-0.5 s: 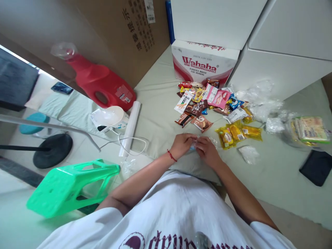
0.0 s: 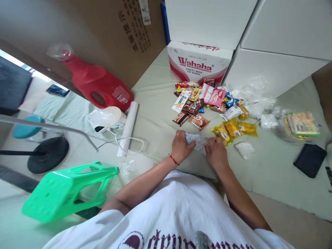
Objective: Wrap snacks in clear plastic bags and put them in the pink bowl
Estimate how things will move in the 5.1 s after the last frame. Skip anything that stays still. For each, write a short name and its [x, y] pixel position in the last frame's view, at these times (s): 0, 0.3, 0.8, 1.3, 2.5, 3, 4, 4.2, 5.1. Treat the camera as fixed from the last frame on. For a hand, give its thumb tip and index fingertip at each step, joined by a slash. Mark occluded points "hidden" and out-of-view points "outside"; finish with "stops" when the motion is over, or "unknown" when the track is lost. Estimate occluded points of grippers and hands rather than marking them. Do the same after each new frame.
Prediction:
blue snack packet in clear plastic: [193, 141] [210, 145] outside hidden [310, 122] stops
clear plastic bag: [269, 122] [269, 122] [269, 122] [269, 122] [210, 137] [194, 127] [186, 140] [190, 140] [193, 140]
left hand: [194, 142]/[188, 137] [204, 158]/[210, 150] [183, 152]/[186, 151] [185, 155]/[189, 155] [206, 140]/[202, 132] [189, 129]/[187, 132] [176, 127]/[173, 132] [179, 128]/[179, 133] [187, 135]/[180, 129]
right hand: [206, 144]/[204, 144] [209, 147]/[203, 144] outside unknown

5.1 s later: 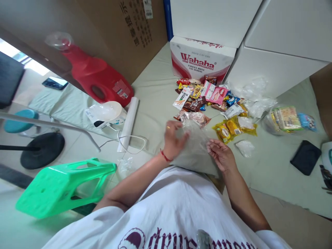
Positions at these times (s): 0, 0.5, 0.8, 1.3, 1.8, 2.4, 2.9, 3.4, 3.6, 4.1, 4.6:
clear plastic bag: [195, 136] [195, 141] [190, 147] [196, 145] [193, 148] [193, 149] [196, 151] [192, 144] [193, 143] [195, 143] [195, 141]
light brown snack packet: [200, 119] [200, 119] [200, 119] [200, 119] [198, 118] [192, 146] [193, 148] [192, 145] stops
left hand: [189, 132]/[182, 125] [177, 136]/[175, 137] [161, 150]/[159, 141] [177, 133]/[177, 140] [170, 129]/[177, 148] [171, 130]/[176, 146] [181, 165]/[189, 159] [177, 158]/[179, 140] [177, 147]/[177, 147] [176, 165]/[182, 143] [179, 139]/[175, 144]
right hand: [210, 145]/[211, 141] [216, 151]/[218, 149] [212, 154]/[220, 141] [215, 143]/[215, 145] [202, 118]/[205, 118] [195, 155]/[190, 152] [203, 167]/[198, 164] [209, 144]/[207, 147] [210, 143]/[210, 147] [214, 145]/[215, 149] [217, 150]/[219, 153]

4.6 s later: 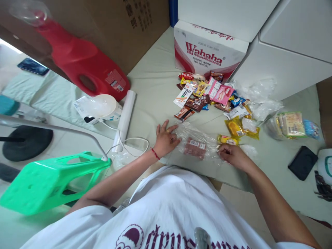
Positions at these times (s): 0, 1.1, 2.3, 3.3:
clear plastic bag: [197, 144] [186, 146] [204, 156] [201, 151]
light brown snack packet: [195, 148] [188, 147] [198, 151] [198, 147]
left hand: [180, 140]/[175, 144] [177, 138]/[175, 137] [194, 146]/[189, 138] [191, 146]/[191, 145]
right hand: [219, 154]/[220, 156] [196, 158]/[185, 153] [217, 150]/[217, 143] [202, 150]/[199, 151]

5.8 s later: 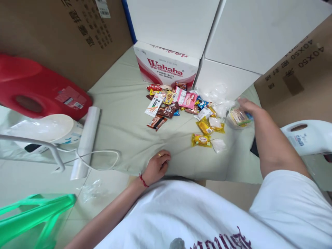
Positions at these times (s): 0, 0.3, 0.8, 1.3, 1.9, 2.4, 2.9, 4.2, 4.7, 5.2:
clear plastic bag: [215, 122] [215, 122] [215, 122] [195, 135] [180, 143] [177, 146] [166, 145] [174, 149] [172, 143] [168, 142]
left hand: [165, 163]/[171, 163] [165, 163]/[170, 164] [151, 160]/[154, 163] [177, 154]/[176, 147] [179, 146]/[176, 146] [165, 139]/[163, 144] [160, 137]/[158, 142] [174, 156]/[171, 146] [176, 147]/[176, 148] [140, 135]/[137, 139]

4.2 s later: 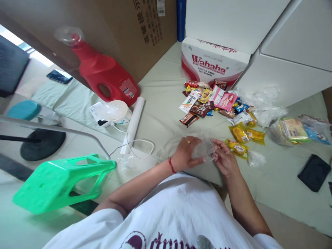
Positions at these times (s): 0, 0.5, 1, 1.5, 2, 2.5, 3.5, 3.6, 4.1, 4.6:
clear plastic bag: [204, 149] [202, 143] [199, 141] [192, 137] [199, 132] [192, 132] [195, 138] [196, 141] [201, 143] [222, 149]
left hand: [204, 158]/[203, 147] [207, 149]/[207, 150] [175, 128]/[172, 132] [176, 129]/[173, 133] [175, 128]/[171, 130] [179, 131]/[175, 133] [178, 129]/[174, 141] [191, 133]/[181, 143] [181, 132]/[177, 136] [177, 108]/[179, 119]
right hand: [214, 146]/[212, 140] [211, 148]/[211, 151] [228, 153]/[228, 156] [203, 141]/[208, 130] [226, 130]/[227, 128] [203, 123]/[205, 130] [209, 152]/[205, 152] [205, 156]/[200, 155] [221, 157]/[221, 156] [229, 156]/[226, 155]

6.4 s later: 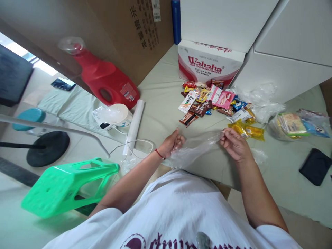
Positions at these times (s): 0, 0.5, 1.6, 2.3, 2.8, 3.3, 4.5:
clear plastic bag: [197, 147] [188, 147] [204, 142] [203, 138] [210, 142] [202, 144] [200, 149]
left hand: [183, 131]/[183, 142] [184, 134]/[181, 138] [176, 135]/[176, 132] [187, 147]/[184, 132] [195, 133]/[194, 125] [176, 126]/[177, 121] [185, 158]/[190, 138]
right hand: [227, 133]/[226, 134] [223, 134]/[213, 137] [228, 144]/[230, 135] [221, 127]/[222, 130] [197, 159]/[193, 149] [193, 181]/[188, 171] [206, 110]/[206, 103]

